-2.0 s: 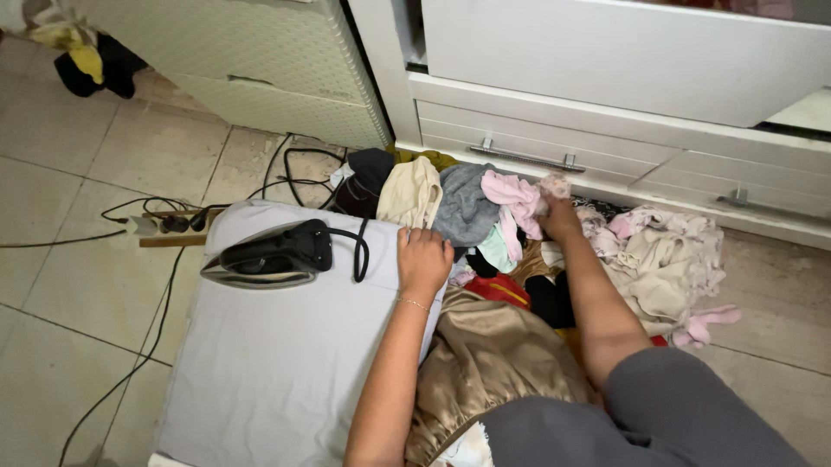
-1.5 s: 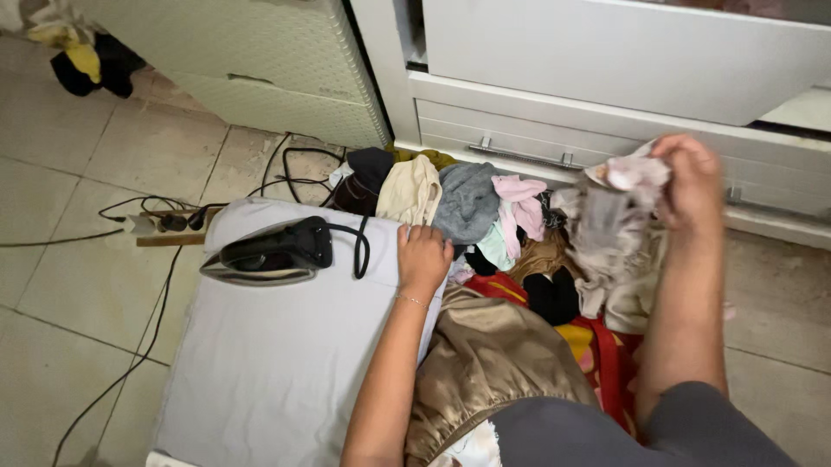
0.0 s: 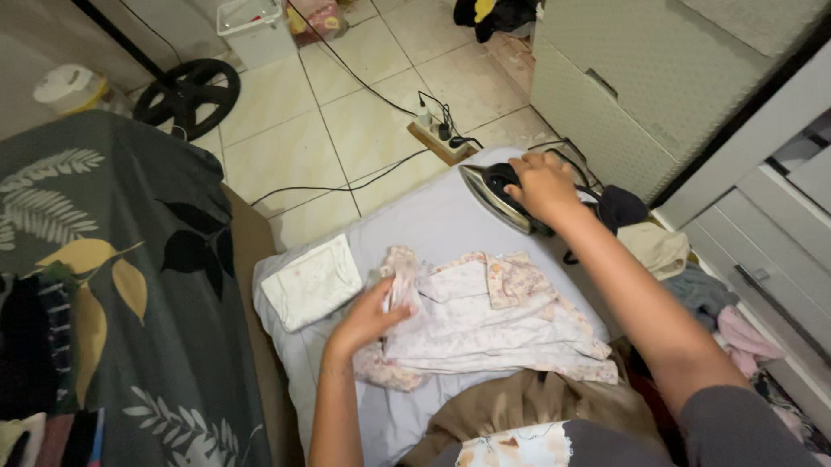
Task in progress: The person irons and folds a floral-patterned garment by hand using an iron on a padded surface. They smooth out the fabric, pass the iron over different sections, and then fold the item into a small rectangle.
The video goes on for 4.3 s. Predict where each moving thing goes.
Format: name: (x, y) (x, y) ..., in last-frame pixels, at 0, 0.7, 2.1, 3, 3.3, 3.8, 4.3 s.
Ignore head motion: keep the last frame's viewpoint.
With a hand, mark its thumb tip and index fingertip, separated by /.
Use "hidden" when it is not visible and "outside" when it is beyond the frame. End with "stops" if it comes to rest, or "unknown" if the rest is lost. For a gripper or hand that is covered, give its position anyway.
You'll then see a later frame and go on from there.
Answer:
pink floral baby romper: (480, 318) (456, 326) (439, 305) (361, 290) (383, 282) (426, 302) (431, 299)
black clothes iron: (509, 195) (505, 209) (492, 202) stops
left hand: (409, 308)/(397, 276) (370, 379)/(361, 353) (324, 282)/(333, 255) (208, 302)/(198, 289) (201, 326)/(178, 300) (342, 317)/(305, 298) (327, 365)/(308, 361)
right hand: (506, 192)/(513, 161) (495, 209)/(498, 179) (413, 277)/(400, 257) (451, 209)/(455, 190) (531, 210)/(527, 183) (488, 275)/(484, 245) (524, 298)/(523, 279)

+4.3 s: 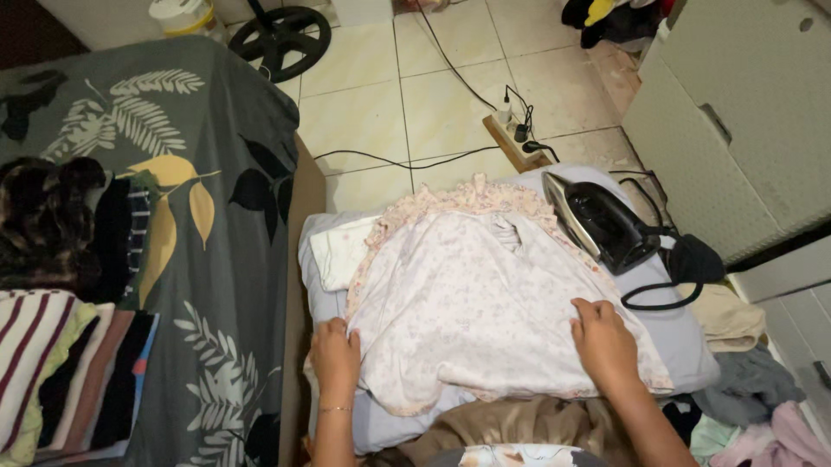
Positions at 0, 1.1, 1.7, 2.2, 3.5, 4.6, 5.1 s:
pink floral baby romper: (474, 298) (486, 306) (488, 300) (496, 299) (489, 303) (489, 302) (482, 305)
left hand: (356, 334)/(338, 325) (407, 275)/(395, 279) (415, 251)/(415, 241) (460, 279)/(461, 269) (479, 263)/(482, 255) (486, 272)/(484, 268) (477, 272)/(479, 270)
right hand: (573, 323)/(576, 304) (580, 267)/(576, 268) (563, 248)/(568, 247) (536, 260)/(549, 249) (505, 266)/(504, 262) (497, 267)/(497, 266) (490, 269)/(491, 270)

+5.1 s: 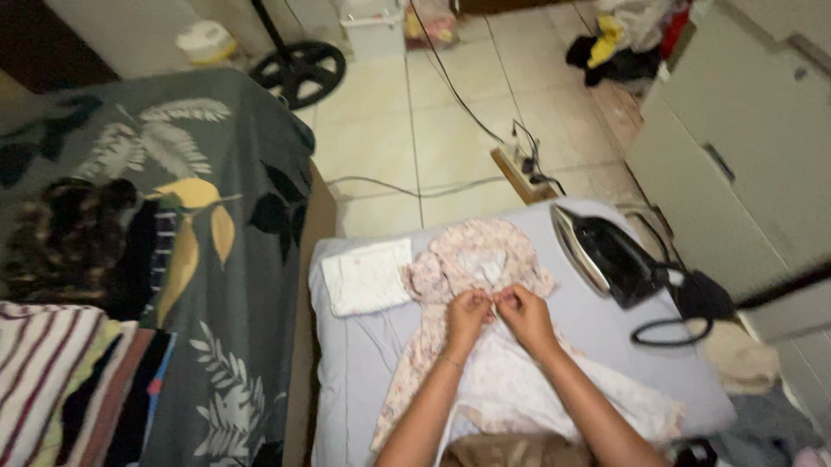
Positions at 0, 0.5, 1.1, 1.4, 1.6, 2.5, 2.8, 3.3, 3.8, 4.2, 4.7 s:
pink floral baby romper: (491, 335) (480, 317) stops

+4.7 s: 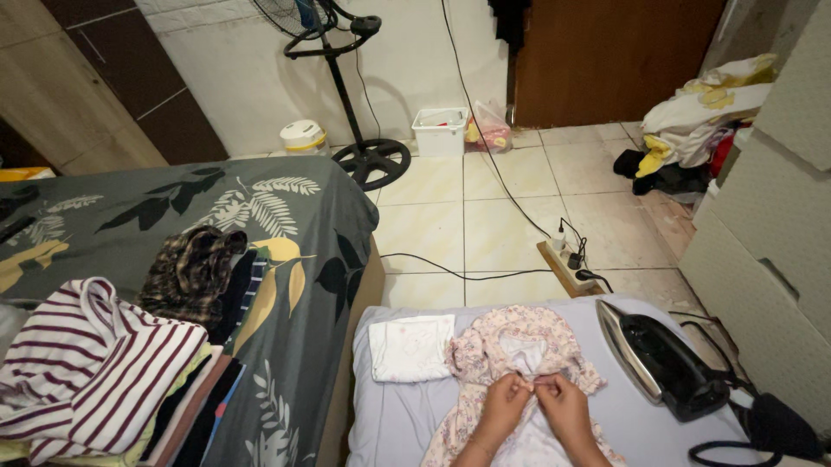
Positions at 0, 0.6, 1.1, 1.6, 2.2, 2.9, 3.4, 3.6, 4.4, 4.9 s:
left hand: (526, 387)/(526, 389) (489, 336)/(485, 322) (518, 371)/(510, 347) (521, 420)/(519, 403) (543, 377)/(528, 366) (526, 378)/(522, 375) (532, 378)/(526, 385) (534, 378)/(526, 387) (533, 388)/(531, 379) (537, 387)/(533, 385)
right hand: (539, 385)/(537, 385) (557, 346)/(566, 343) (567, 364)/(577, 353) (586, 420)/(587, 401) (551, 382)/(551, 375) (537, 374)/(540, 376) (538, 381)/(535, 380) (538, 380)/(535, 380) (542, 386)/(536, 380) (543, 388)/(539, 383)

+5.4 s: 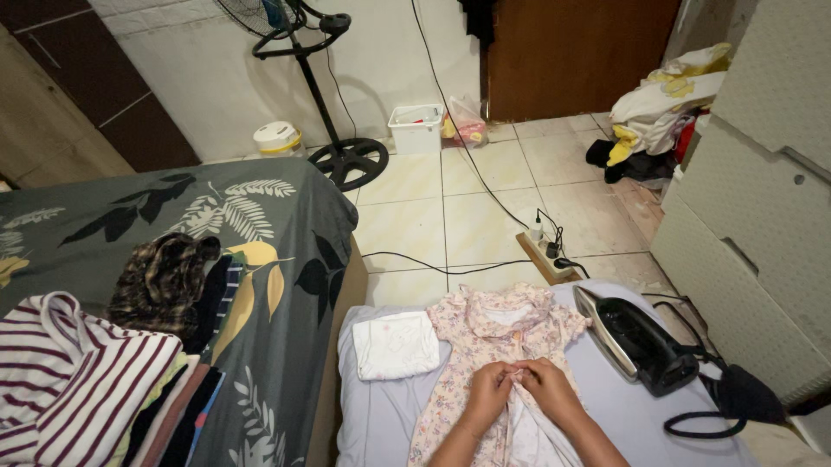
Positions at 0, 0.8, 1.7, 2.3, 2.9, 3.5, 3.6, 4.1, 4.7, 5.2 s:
pink floral baby romper: (504, 374) (506, 372) (510, 380) (508, 357) (516, 361) (512, 364) (513, 364) (510, 369) (507, 369) (505, 373)
left hand: (512, 376)/(515, 372) (525, 379)/(527, 381) (468, 334)/(464, 322) (512, 359)/(499, 342) (512, 389)/(513, 394) (510, 388)/(500, 387) (514, 389)/(500, 388) (518, 382)/(511, 381) stops
right hand: (524, 378)/(518, 365) (528, 375)/(528, 369) (549, 338)/(548, 321) (543, 352)/(543, 348) (537, 444)/(534, 436) (528, 388)/(533, 386) (528, 387)/(531, 384) (526, 382)/(522, 379) (528, 378)/(523, 378) (526, 386)/(521, 368)

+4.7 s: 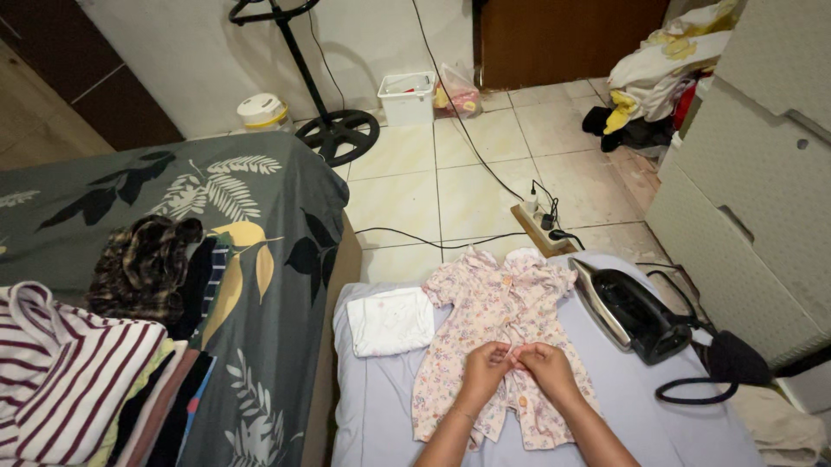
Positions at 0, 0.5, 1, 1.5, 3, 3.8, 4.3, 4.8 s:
pink floral baby romper: (500, 345) (498, 350) (500, 348) (503, 350) (508, 347) (522, 351) (523, 341) (515, 341)
left hand: (513, 359)/(511, 350) (514, 361)/(510, 355) (506, 359)/(509, 351) (513, 364)/(511, 358) (530, 258)/(529, 258) (514, 295)/(504, 298) (515, 383)/(506, 372) (509, 399)/(499, 401)
right hand: (521, 353)/(516, 353) (519, 361)/(514, 343) (518, 359)/(515, 346) (519, 366)/(511, 333) (529, 356)/(534, 350) (549, 367)/(548, 354) (540, 406)/(543, 393) (535, 399)/(535, 400)

